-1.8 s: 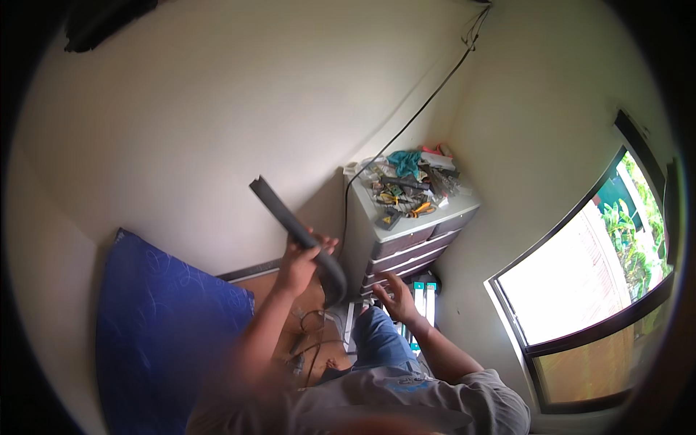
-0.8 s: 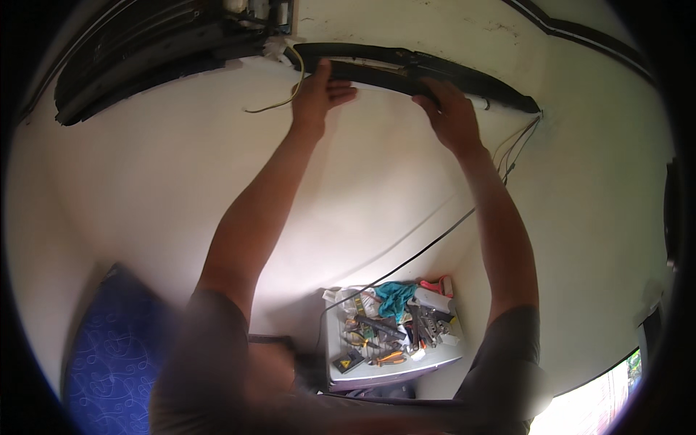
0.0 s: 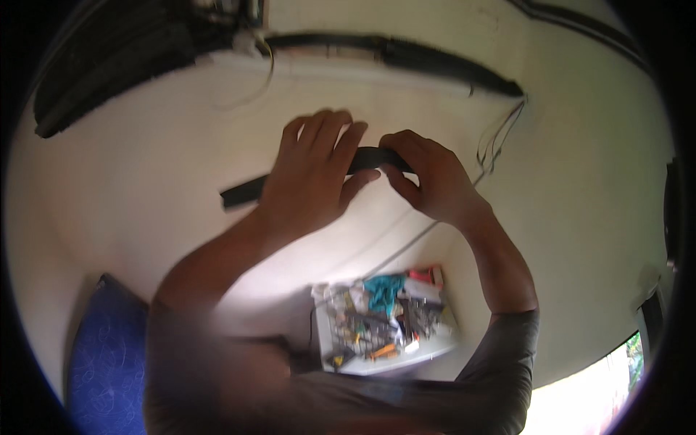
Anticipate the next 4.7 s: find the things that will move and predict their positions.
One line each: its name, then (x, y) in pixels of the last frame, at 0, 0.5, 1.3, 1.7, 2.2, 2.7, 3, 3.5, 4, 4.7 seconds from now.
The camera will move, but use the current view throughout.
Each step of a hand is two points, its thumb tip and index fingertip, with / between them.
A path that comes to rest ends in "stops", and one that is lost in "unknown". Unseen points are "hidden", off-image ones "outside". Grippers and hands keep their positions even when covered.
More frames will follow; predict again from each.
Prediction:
black foam pipe insulation: (368, 159) (357, 248) (310, 307) (318, 320) (336, 346) (317, 314) (302, 317) (275, 271) (300, 220) (317, 272)
long black foam insulation offcut: hidden (387, 329) (437, 326) hidden hidden hidden hidden (373, 288) stops
left hand: (365, 161)/(354, 139) (353, 266)/(343, 263) (308, 325)/(323, 297) (330, 313)/(322, 277) (358, 309)/(350, 300) (332, 281)/(325, 270) (325, 269)/(318, 257) (297, 210)/(298, 203) (314, 186)/(315, 185) (339, 226)/(327, 239)
right hand: (389, 170)/(385, 147) (358, 271)/(361, 255) (388, 261)/(393, 256) (337, 314)/(332, 281) (359, 301)/(349, 296) (335, 293)/(331, 276) (315, 293)/(313, 272) (286, 258)/(291, 239) (313, 226)/(318, 213) (319, 288)/(331, 254)

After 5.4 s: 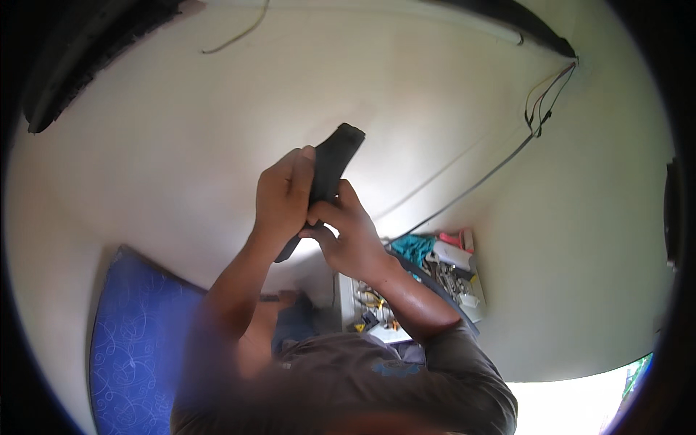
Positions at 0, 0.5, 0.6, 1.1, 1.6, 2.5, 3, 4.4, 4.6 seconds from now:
black foam pipe insulation: (324, 179) (397, 94) (396, 74) (384, 49) (373, 33) (370, 31) (413, 28) outside outside
left hand: (305, 149)/(308, 177) (372, 104)/(360, 114) (367, 88)/(358, 105) (352, 38)/(351, 64) (351, 20)/(349, 48) (336, 12)/outside outside/(384, 16) outside outside
right hand: (302, 233)/(305, 213) (358, 141)/(374, 113) (355, 138)/(370, 102) (330, 121)/(348, 85) (333, 104)/(338, 97) (374, 19)/outside outside/(402, 21) outside/(398, 6) outside/(399, 13)

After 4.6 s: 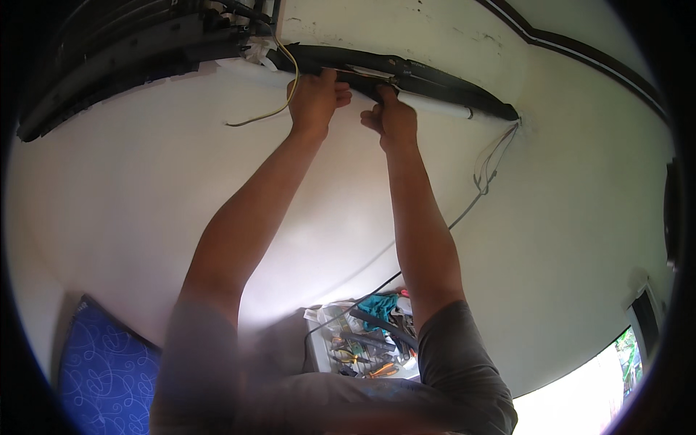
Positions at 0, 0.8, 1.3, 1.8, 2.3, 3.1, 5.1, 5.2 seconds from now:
black foam pipe insulation: (357, 84) (365, 75) (356, 71) (332, 69) (323, 65) (393, 76) hidden hidden
left hand: (332, 66)/(337, 80) (331, 78)/(337, 80) (327, 58)/(329, 68) (309, 53)/(319, 51) (304, 44)/(315, 36) (360, 84)/(392, 47) (327, 187)/(359, 164) (339, 229)/(355, 217)
right hand: (382, 86)/(374, 102) (389, 88)/(384, 85) (381, 87)/(372, 98) (331, 61)/(326, 54) (333, 46)/(330, 31) (397, 80)/(382, 85) (455, 248)/(444, 254) (428, 273)/(433, 266)

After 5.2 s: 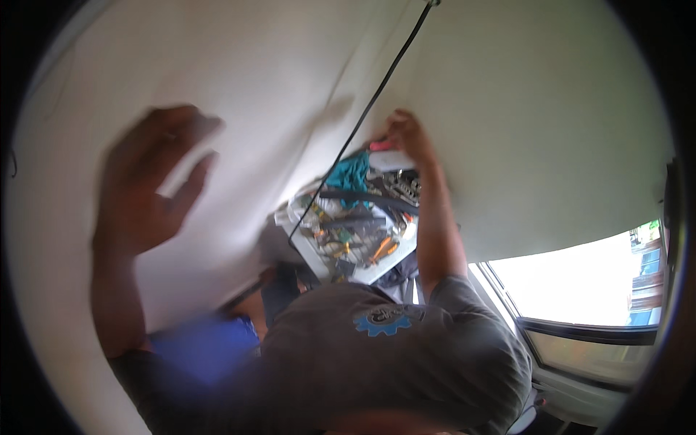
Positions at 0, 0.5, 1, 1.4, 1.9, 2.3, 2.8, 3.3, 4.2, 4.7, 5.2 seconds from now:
black electrical cable: (357, 128) (207, 92) (63, 145) (57, 150) (76, 52) (188, 84) (312, 69) (330, 70) (314, 73) (329, 79) (329, 78)
left hand: (195, 160)/(203, 130) (195, 142)/(194, 126) (71, 53)/(84, 75) unknown
right hand: (391, 123)/(395, 112) (210, 62)/(211, 66) outside/(214, 8) outside outside outside outside outside outside outside outside

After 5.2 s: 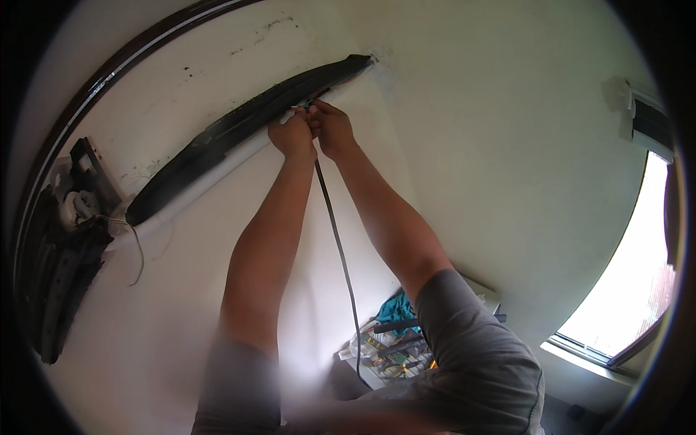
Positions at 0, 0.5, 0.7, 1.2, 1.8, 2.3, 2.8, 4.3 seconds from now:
black electrical cable: (338, 241) (331, 246) (335, 245) (299, 240) (277, 215) (236, 267) (218, 215) (212, 301)
left hand: (302, 110)/(300, 107) (295, 128)/(291, 107) (300, 126)/(288, 85) (284, 101)/(285, 79) (282, 107)/(281, 81) (287, 111)/(283, 79) (232, 215)/(213, 201) (172, 204)/(159, 168)
right hand: (313, 108)/(306, 104) (302, 99)/(302, 109) (308, 112)/(314, 112) (310, 83)/(306, 91) (271, 191)/(271, 194) (225, 170)/(223, 167) (232, 158)/(228, 165) (294, 388)/(293, 378)

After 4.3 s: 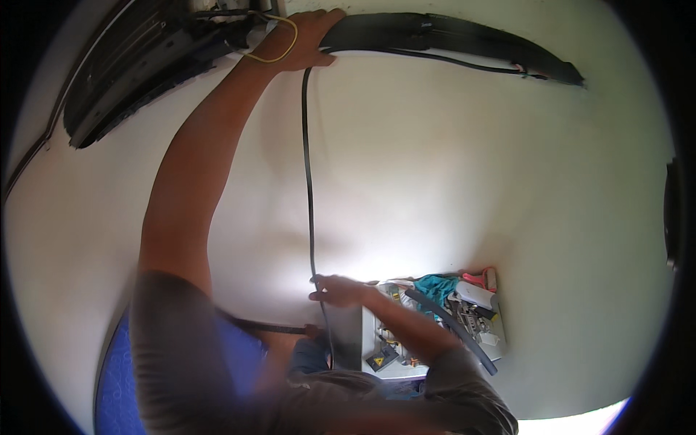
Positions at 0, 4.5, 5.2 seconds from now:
black electrical cable: (308, 169) hidden (318, 156)
right hand: (311, 292)/(315, 281) (375, 366)/(396, 368) (394, 362)/(406, 362)

